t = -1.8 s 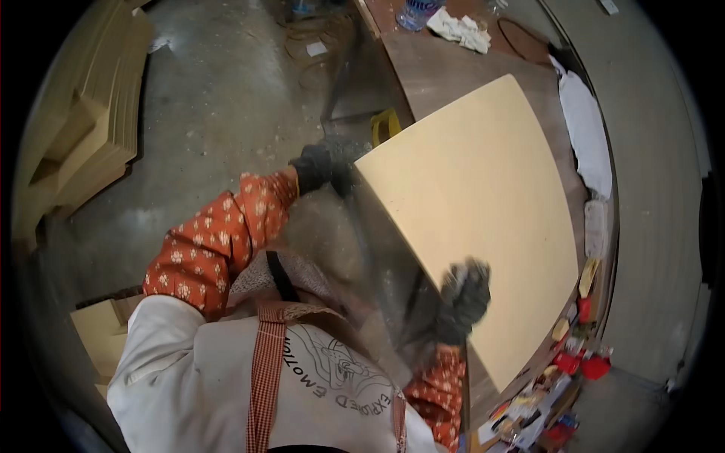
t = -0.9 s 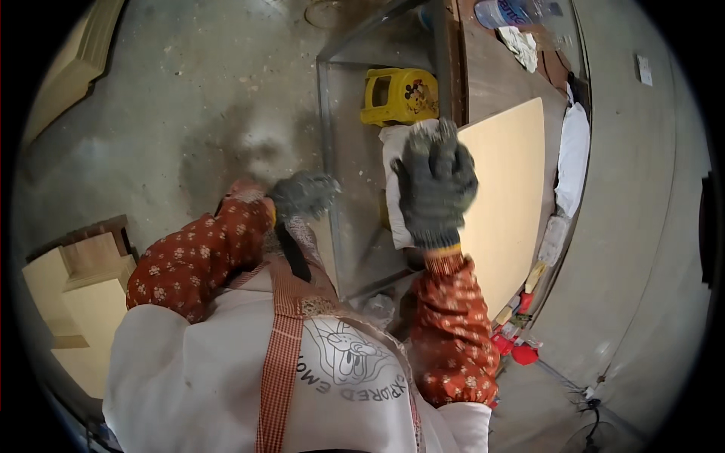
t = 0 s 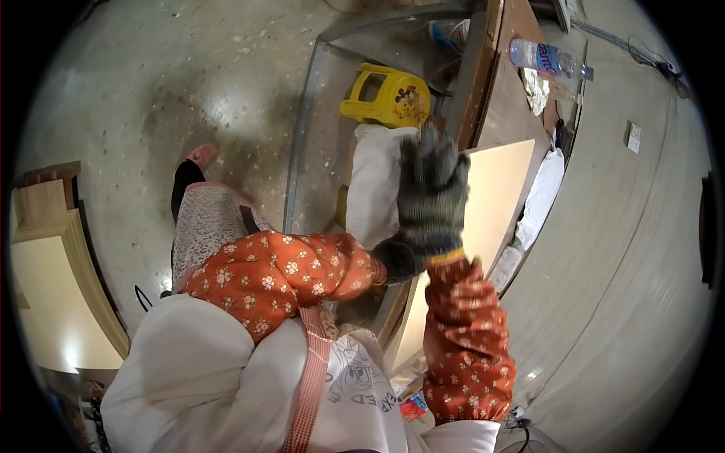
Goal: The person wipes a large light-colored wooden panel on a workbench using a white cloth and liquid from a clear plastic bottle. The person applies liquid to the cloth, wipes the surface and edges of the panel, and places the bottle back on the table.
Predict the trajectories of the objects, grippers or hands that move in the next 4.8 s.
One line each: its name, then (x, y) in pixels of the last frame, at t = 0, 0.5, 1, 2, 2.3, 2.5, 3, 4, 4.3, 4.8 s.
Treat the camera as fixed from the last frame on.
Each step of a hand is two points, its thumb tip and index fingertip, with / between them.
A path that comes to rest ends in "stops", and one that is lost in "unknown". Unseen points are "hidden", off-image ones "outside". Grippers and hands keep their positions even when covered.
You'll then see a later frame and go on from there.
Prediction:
left hand: (425, 285)/(434, 271) (426, 280)/(435, 269) (412, 285)/(422, 277) (372, 160)/(367, 167) (426, 109)/(442, 105) (413, 79)/(440, 93) (422, 75)/(441, 84) (403, 257)/(412, 283) (409, 217)/(411, 248) (408, 194)/(421, 217)
right hand: (411, 177)/(416, 146) (410, 197)/(419, 175) (409, 215)/(428, 193) (416, 291)/(438, 294) (406, 218)/(425, 216) (412, 227)/(431, 226) (411, 251)/(426, 256) (404, 312)/(414, 319) (391, 340)/(399, 343) (384, 346)/(394, 354)

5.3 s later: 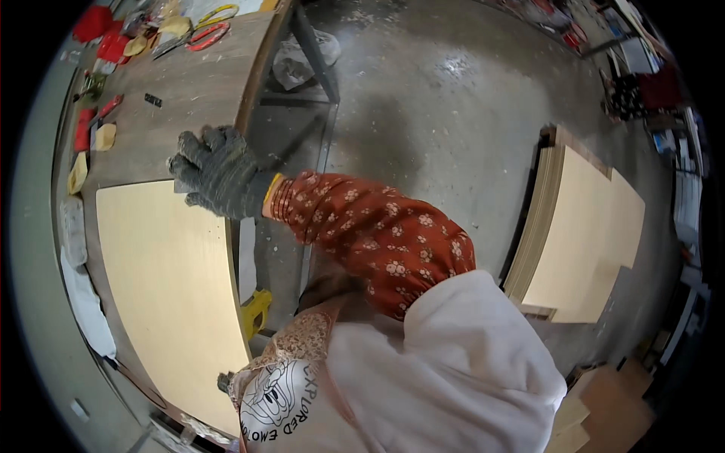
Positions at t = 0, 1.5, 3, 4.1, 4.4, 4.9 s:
white cloth: (202, 430) (202, 430) (202, 430) (202, 430) (187, 426) (169, 398)
gray sanding block: (181, 181) (114, 211) (128, 122) (133, 119) stops
left hand: (240, 363)/(218, 355) (164, 256)/(150, 258) (165, 249)/(152, 260) (211, 423)/(214, 439) (195, 427)/(200, 428) (170, 384)/(170, 390)
right hand: (194, 213)/(179, 177) (124, 211)/(115, 210) (121, 127)/(113, 125) (146, 210)/(137, 206) (145, 211)/(137, 205) (145, 217)/(139, 208)

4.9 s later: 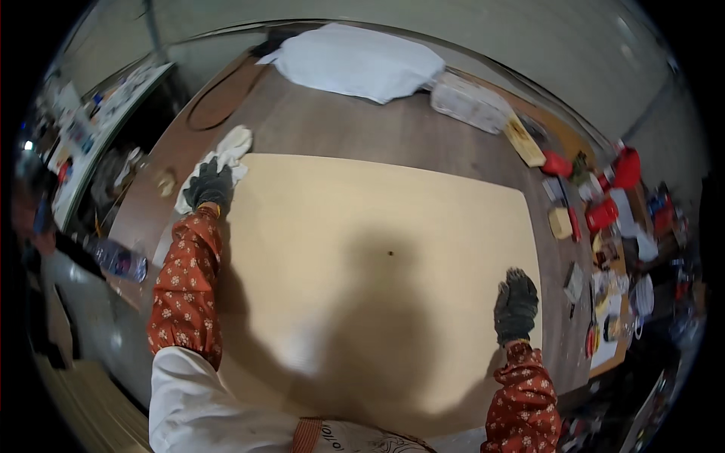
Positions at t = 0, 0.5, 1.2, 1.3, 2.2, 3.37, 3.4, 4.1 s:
white cloth: (224, 159) (498, 269) (266, 161) (340, 158) (493, 183) (279, 386) (255, 383) (130, 357)
left hand: (244, 169)/(232, 159) (512, 299)/(516, 284) (281, 169)/(266, 151) (363, 172)/(352, 149) (486, 201)/(484, 187) (307, 400)/(295, 377) (279, 395)/(265, 374) (144, 361)/(143, 358)
right hand: (511, 289)/(517, 279) (527, 289)/(534, 275) (509, 289)/(521, 271) (511, 289)/(521, 272) (511, 301)/(522, 279) (438, 354)/(430, 340) (435, 355)/(426, 341) (315, 403)/(308, 386)

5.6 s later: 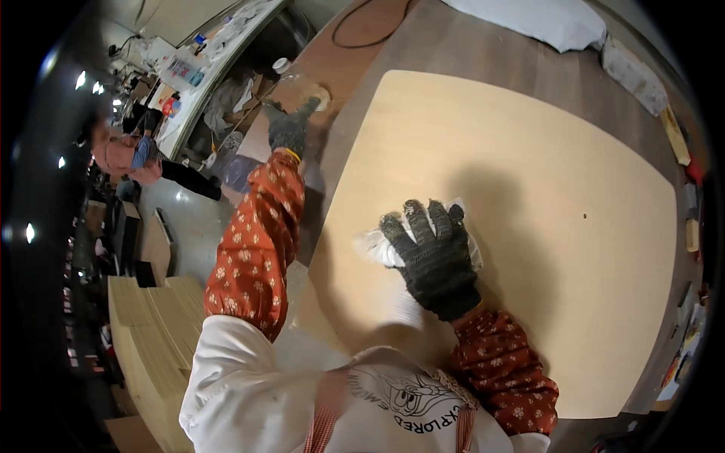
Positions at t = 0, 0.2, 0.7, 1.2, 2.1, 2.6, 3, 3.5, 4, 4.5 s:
white cloth: (413, 240) (411, 242) (391, 251) (353, 274) (369, 224) (339, 222) (349, 184) (369, 117) (383, 84) (366, 105)
small clear plastic bottle with white cap: (302, 87) (298, 86) (271, 130) (267, 321) (308, 319) (294, 330) (292, 333) (291, 329) (290, 326) (280, 327)
left hand: (316, 99)/(273, 97) (321, 81)/(280, 80) (280, 148)/(280, 120) (280, 335)/(257, 299) (330, 332)/(298, 306) (321, 338)/(294, 328) (318, 340)/(292, 330) (319, 336)/(289, 325) (320, 336)/(287, 323) (315, 334)/(284, 318)
right hand: (401, 250)/(396, 219) (407, 255)/(397, 227) (408, 253)/(393, 229) (356, 293)/(347, 274) (375, 250)/(371, 217) (353, 240)/(344, 223) (364, 203)/(356, 179) (382, 126)/(379, 105) (395, 103)/(396, 78) (394, 109)/(390, 90)

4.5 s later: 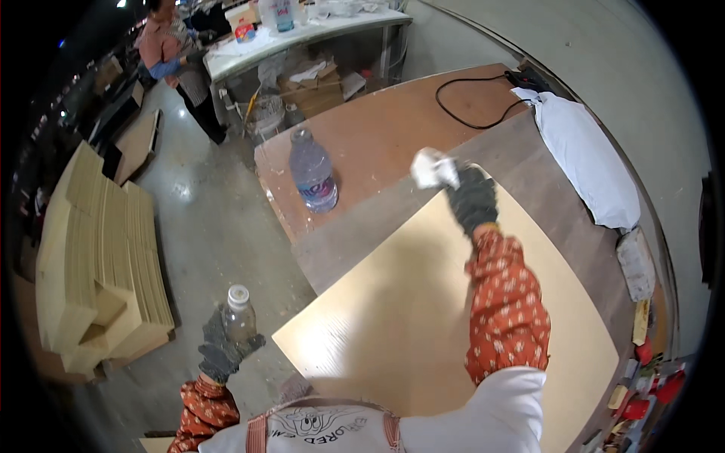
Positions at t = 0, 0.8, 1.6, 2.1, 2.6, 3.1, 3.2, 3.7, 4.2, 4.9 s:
white cloth: (435, 170) (409, 269) (437, 169) (519, 182) (433, 169) (409, 196) (448, 157) (397, 263) (523, 221) (524, 211)
small clear plastic bottle with white cap: (238, 316) (349, 279) (347, 284) (345, 276) (327, 289) (340, 279) (338, 279) (324, 241) (397, 204) (430, 176)
left hand: (265, 339)/(242, 307) (320, 289)/(332, 249) (389, 292)/(374, 266) (369, 289)/(361, 263) (365, 298)/(361, 279) (379, 287)/(357, 261) (376, 285)/(357, 260) (342, 267)/(315, 230) (382, 225)/(372, 197) (411, 191)/(405, 183)
right hand: (455, 190)/(462, 172) (414, 284)/(419, 261) (437, 195)/(452, 174) (508, 196)/(518, 191) (447, 192)/(448, 176) (431, 209)/(432, 193) (456, 177)/(460, 168) (404, 268)/(401, 257) (533, 225)/(520, 218) (534, 221)/(520, 218)

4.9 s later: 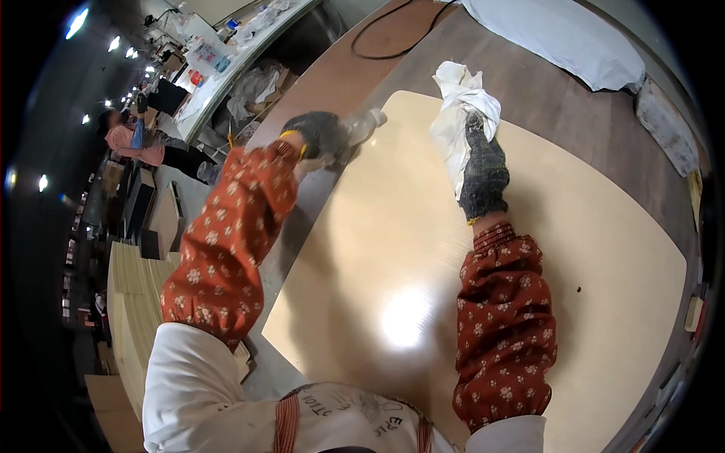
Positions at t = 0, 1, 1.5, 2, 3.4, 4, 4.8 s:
white cloth: (462, 113) (322, 191) (340, 143) (313, 204) (327, 373) (398, 392) (313, 310)
small clear plastic bottle with white cap: (351, 134) (248, 314) (236, 355) (243, 362) (282, 382) (279, 352) (298, 371)
left hand: (336, 157)/(333, 153) (268, 336)/(246, 306) (258, 368)/(231, 348) (261, 373)/(240, 356) (278, 383)/(275, 365) (294, 378)/(282, 347) (314, 383)/(291, 367)
right hand: (477, 119)/(467, 124) (347, 210)/(338, 194) (360, 164)/(353, 146) (331, 226)/(321, 207) (333, 402)/(336, 383) (389, 417)/(407, 407) (352, 339)/(322, 324)

